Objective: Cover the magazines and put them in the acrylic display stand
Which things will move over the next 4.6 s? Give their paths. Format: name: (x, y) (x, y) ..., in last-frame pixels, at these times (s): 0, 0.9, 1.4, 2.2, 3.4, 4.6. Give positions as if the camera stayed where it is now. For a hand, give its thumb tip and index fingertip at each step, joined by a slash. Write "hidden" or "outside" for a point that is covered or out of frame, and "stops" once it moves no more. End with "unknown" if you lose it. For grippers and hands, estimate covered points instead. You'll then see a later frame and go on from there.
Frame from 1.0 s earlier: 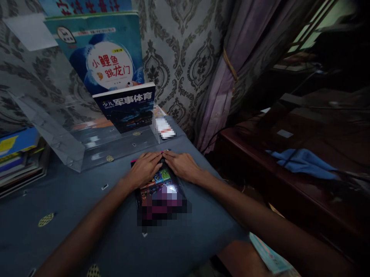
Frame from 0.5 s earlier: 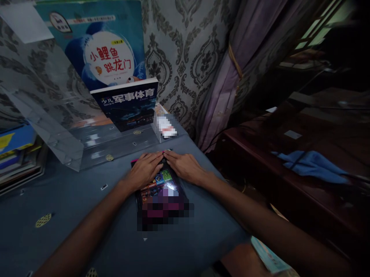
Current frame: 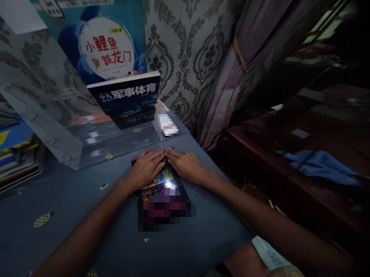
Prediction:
purple and pink magazine: (159, 189) (160, 190) (159, 190) (158, 191) (153, 186) (151, 188)
left hand: (164, 163)/(167, 156) (165, 164)/(170, 154) (165, 164)/(170, 154) (167, 164)/(171, 156) (160, 165)/(164, 158) (166, 182)/(172, 171)
right hand: (169, 160)/(164, 154) (171, 167)/(166, 162) (172, 168)/(166, 163) (172, 171)/(165, 165) (167, 173)/(159, 168) (175, 191)/(164, 183)

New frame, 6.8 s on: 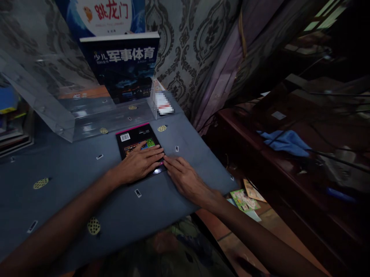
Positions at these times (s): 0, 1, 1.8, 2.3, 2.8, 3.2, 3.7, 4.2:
left hand: (160, 164)/(166, 156) (163, 176)/(169, 166) (165, 177)/(171, 167) (163, 180)/(169, 169) (157, 182)/(164, 172) (151, 186)/(158, 175) (145, 190)/(153, 178) (142, 190)/(149, 180)
right hand: (168, 171)/(157, 163) (172, 177)/(162, 169) (175, 176)/(163, 171) (176, 177)/(162, 169) (175, 178)/(162, 172) (175, 178)/(163, 171) (173, 178)/(160, 173) (154, 183)/(140, 179)

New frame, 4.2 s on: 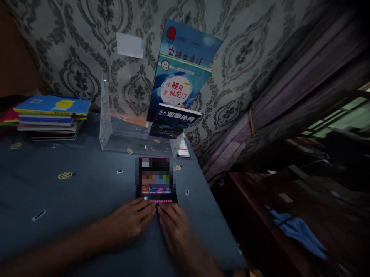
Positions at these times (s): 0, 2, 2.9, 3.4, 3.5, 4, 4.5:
right hand: (162, 218)/(151, 208) (146, 210)/(137, 206) (139, 192)/(133, 186) (136, 174)/(134, 172) (137, 170)/(134, 168) (155, 162)/(152, 160) (166, 173)/(161, 167)

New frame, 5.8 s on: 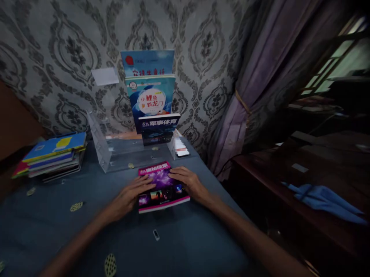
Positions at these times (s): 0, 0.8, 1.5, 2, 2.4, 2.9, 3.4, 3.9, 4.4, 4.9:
purple and pink magazine: (161, 185) (158, 194) (159, 195) (158, 194) (158, 192) (158, 193) (157, 191) (159, 191) (159, 191) (155, 195)
left hand: (140, 192)/(154, 185) (137, 186)/(142, 177) (136, 186)/(142, 177) (137, 185)/(141, 176) (141, 181)/(141, 172) (140, 181)/(141, 172) (140, 181)/(141, 172) (158, 186)/(157, 169) (168, 226)/(184, 226) (141, 195)/(140, 178)
right hand: (176, 178)/(166, 176) (148, 182)/(135, 176) (154, 177)/(146, 172) (163, 173)/(158, 170) (164, 176)/(158, 170) (186, 233)/(173, 216) (134, 257)/(129, 236) (139, 258)/(131, 237) (141, 254)/(130, 237) (160, 205)/(155, 191)

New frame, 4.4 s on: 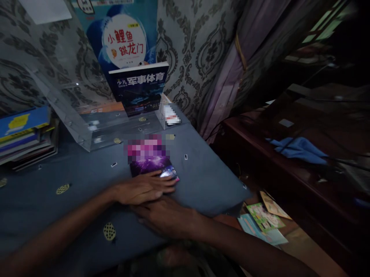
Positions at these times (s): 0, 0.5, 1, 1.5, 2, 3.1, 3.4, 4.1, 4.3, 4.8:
purple and pink magazine: (151, 162) (147, 167) (152, 166) (155, 164) (148, 107) (140, 91) (140, 90) stops
left hand: (162, 193)/(177, 189) (133, 168)/(130, 153) (139, 156)/(138, 151) (138, 171)/(143, 168) (121, 119)/(129, 112) (122, 95)/(120, 91) (122, 96)/(121, 96) (118, 94)/(119, 94) stops
right hand: (139, 218)/(127, 206) (153, 175)/(147, 163) (165, 157)/(160, 141) (176, 157)/(167, 148) (166, 110)/(160, 99) (158, 88)/(156, 79) (159, 87)/(154, 84) (160, 86)/(153, 86) stops

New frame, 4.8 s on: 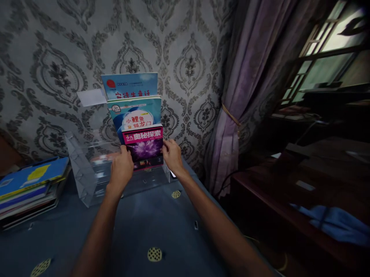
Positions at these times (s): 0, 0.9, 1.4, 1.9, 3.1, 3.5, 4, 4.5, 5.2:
blue book with yellow label: (30, 176) (30, 176) (30, 176) (30, 176) (30, 176) (30, 176) (30, 178) (31, 178) (26, 193)
left hand: (128, 152)/(128, 151) (129, 155)/(127, 151) (129, 158)/(128, 152) (114, 159)/(112, 158) (43, 190)/(23, 184) (43, 192)/(28, 185) (50, 182)/(34, 175) (57, 178)/(52, 173) (26, 217)/(31, 197)
right hand: (164, 146)/(157, 146) (164, 145)/(160, 148) (164, 144)/(160, 146) (167, 130)/(176, 152) (94, 266)/(109, 260) (97, 264)/(111, 257) (99, 258)/(108, 256) stops

